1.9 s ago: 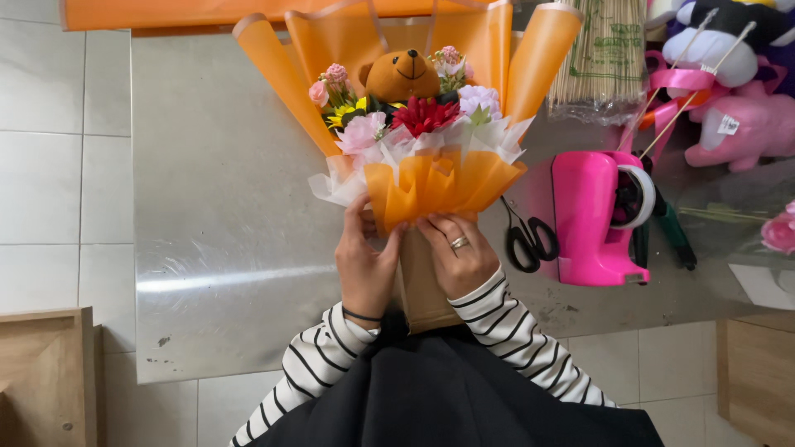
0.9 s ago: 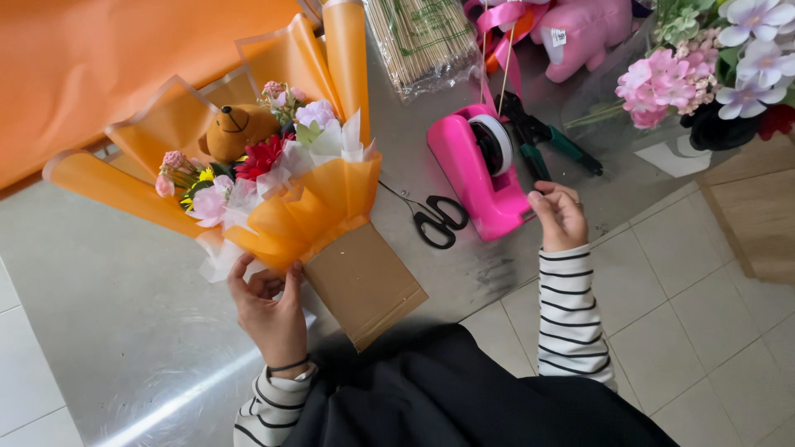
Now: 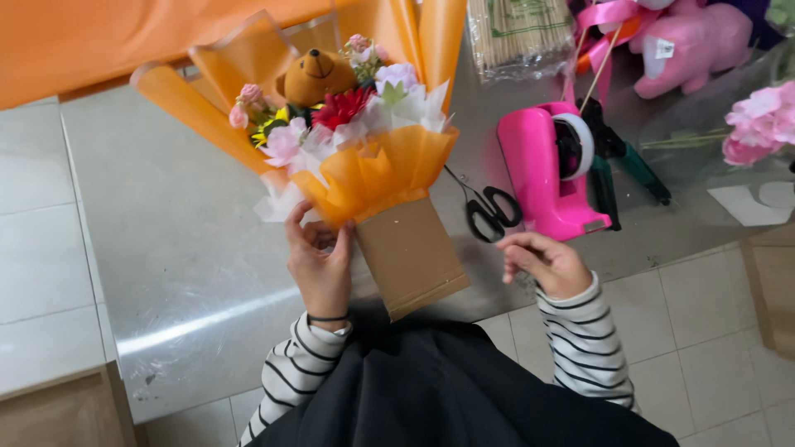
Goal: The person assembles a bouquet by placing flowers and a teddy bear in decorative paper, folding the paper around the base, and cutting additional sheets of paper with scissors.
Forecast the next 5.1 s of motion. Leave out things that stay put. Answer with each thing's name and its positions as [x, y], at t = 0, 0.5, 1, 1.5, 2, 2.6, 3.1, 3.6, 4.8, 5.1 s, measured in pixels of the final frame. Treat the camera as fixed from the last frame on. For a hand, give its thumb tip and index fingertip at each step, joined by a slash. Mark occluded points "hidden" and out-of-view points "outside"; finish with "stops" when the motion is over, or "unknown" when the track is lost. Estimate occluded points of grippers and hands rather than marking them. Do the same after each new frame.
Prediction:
teddy bear flower bouquet in orange wrap: [354, 143] [338, 149] [343, 151] [347, 151] [345, 148] [345, 144] stops
left hand: [348, 228]/[307, 210] [351, 238]/[309, 210] [341, 249]/[312, 217] [345, 244]/[326, 221] [348, 233]/[332, 219] [345, 228]/[336, 219] [348, 226]/[345, 224] [346, 229]/[327, 222] [352, 228]/[356, 230] [349, 225]/[355, 228]
right hand: [512, 258]/[503, 250] [354, 237]/[334, 207] [345, 235]/[323, 202] [345, 231]/[372, 157] [365, 232]/[363, 218] [364, 226]/[354, 223] [360, 223]/[353, 223] [361, 223]/[353, 224] [364, 222]/[356, 221] [365, 227]/[349, 218]

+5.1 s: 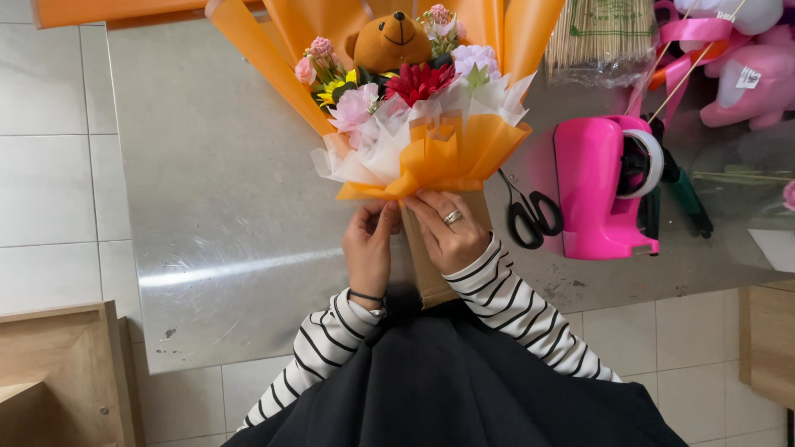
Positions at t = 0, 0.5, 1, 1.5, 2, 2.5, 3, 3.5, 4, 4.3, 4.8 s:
strip of clear tape: hidden hidden hidden hidden hidden hidden [648, 240] [652, 329] [629, 322] [629, 361] [447, 261]
left hand: [393, 209]/[396, 211] [380, 199]/[341, 176] [379, 138]/[368, 141] [380, 211]/[327, 190] [396, 243]/[397, 223] [568, 301]/[574, 295] [618, 298]/[618, 297] [653, 272]/[637, 298] [624, 270]/[616, 292] [566, 287]/[548, 298] [394, 228]/[398, 194]
right hand: [420, 216]/[404, 204] [386, 228]/[391, 209] [378, 226]/[398, 214] [446, 237]/[439, 216] [464, 276]/[467, 241] [631, 225]/[624, 234] [681, 267]/[642, 277] [729, 407]/[651, 393] [685, 391]/[634, 391] [676, 383]/[634, 395] [479, 288]/[478, 291]

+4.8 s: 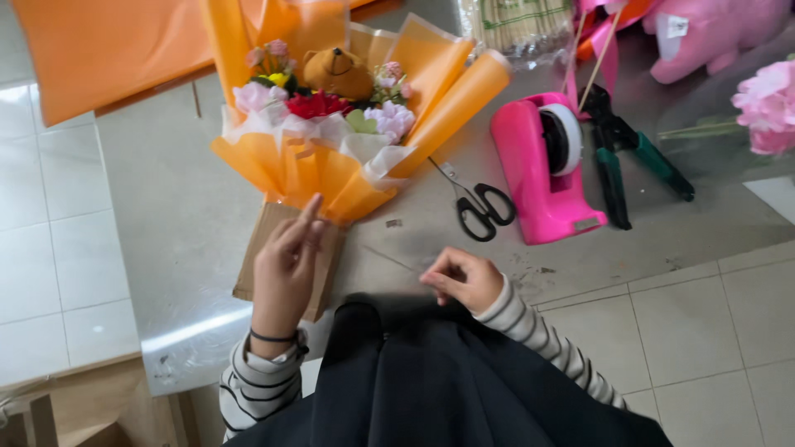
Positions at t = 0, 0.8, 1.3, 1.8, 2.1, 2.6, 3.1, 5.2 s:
teddy bear flower bouquet in orange wrap: [320, 139] [318, 145] [323, 142] [334, 143] [333, 143] [334, 142] [330, 138] [266, 109]
strip of clear tape: [395, 261] [332, 212] [341, 213] [350, 215] [349, 214] [350, 213] [345, 206] hidden
left hand: [315, 234]/[316, 203] [276, 212]/[284, 210] [294, 216]/[300, 218] [298, 221]/[309, 220] [301, 221]/[314, 226] [304, 215]/[297, 211] [303, 209]/[288, 213] [288, 183]/[314, 166]
right hand: [429, 282]/[432, 286] [380, 220]/[396, 228] [387, 214]/[403, 224] [406, 220]/[408, 223] [395, 218]/[399, 220] [397, 220]/[402, 220] [395, 212]/[399, 217] [460, 316]/[464, 192]

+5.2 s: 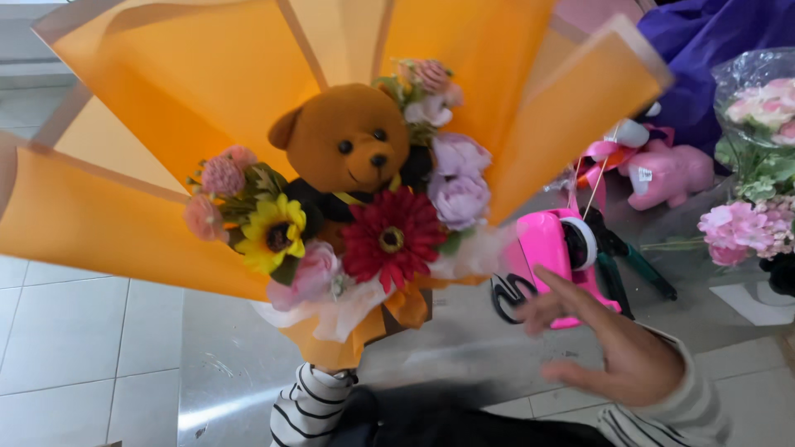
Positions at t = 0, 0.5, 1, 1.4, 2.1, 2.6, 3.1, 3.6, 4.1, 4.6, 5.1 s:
teddy bear flower bouquet in orange wrap: [342, 205] [207, 212] [55, 289] [31, 261] [51, 262] [46, 289] [88, 195] [250, 96] [219, 84] [228, 93] [240, 179]
orange wrapping paper sheet: hidden hidden hidden hidden [315, 156] [381, 176] [399, 275] [382, 299] [378, 296] [370, 291] [424, 288]
left hand: [344, 266]/[367, 254] [267, 301]/[224, 276] [166, 364]/[128, 356] [150, 345]/[112, 328] [207, 354]/[160, 334] [232, 362]/[192, 351] [223, 259]/[209, 238] [294, 134]/[284, 137] [251, 132]/[248, 140] [244, 136]/[169, 137] [446, 401]/[426, 327]

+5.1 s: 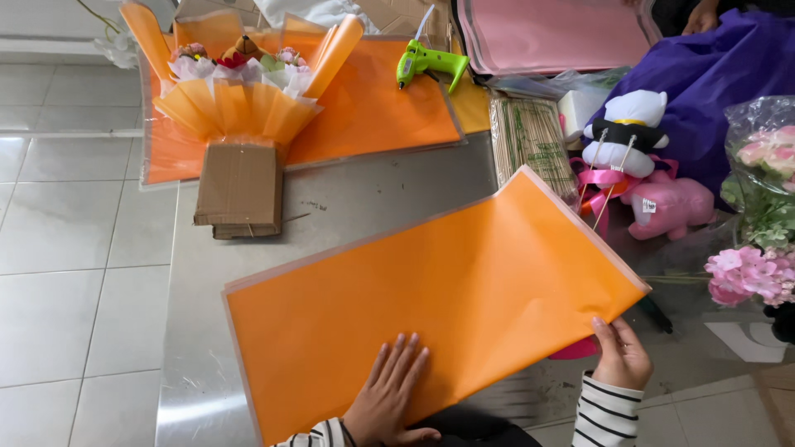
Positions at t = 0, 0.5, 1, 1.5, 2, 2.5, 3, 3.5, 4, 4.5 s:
orange wrapping paper sheet: [422, 310] [401, 309] [401, 305] [387, 309] [387, 311] [379, 314] [350, 304] [348, 304] [338, 307] [330, 298]
left hand: [441, 433]/[424, 354] [450, 406]/[451, 346] [453, 405]/[447, 349] [438, 373]/[427, 336] [414, 335]/[417, 337] [439, 341]/[415, 357] [431, 339]/[400, 360] [458, 339]/[420, 370] [495, 392]/[487, 383] [438, 378]/[453, 360]
right hand: [598, 326]/[611, 317] [552, 355]/[578, 341] [534, 345]/[521, 327] [519, 356]/[502, 337] [510, 359]/[495, 349] [446, 423]/[453, 377] [461, 396]/[478, 383] [479, 420]/[491, 424] [537, 345]/[558, 360] [507, 377]/[538, 329]

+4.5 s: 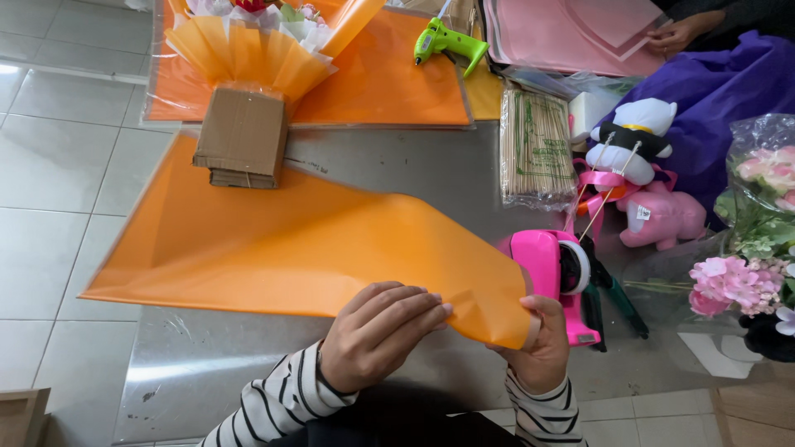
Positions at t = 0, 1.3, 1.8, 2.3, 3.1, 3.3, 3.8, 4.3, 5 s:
orange wrapping paper sheet: [329, 248] [442, 219] [472, 147] [529, 11] [446, 80] [451, 73] [406, 42] [430, 137] [430, 137]
orange wrapping paper sheet: hidden hidden [57, 268] [317, 250] [337, 237] [336, 240] [333, 235] [358, 236] [378, 226]
right hand: [490, 352]/[527, 310] [557, 216]/[566, 191] unknown

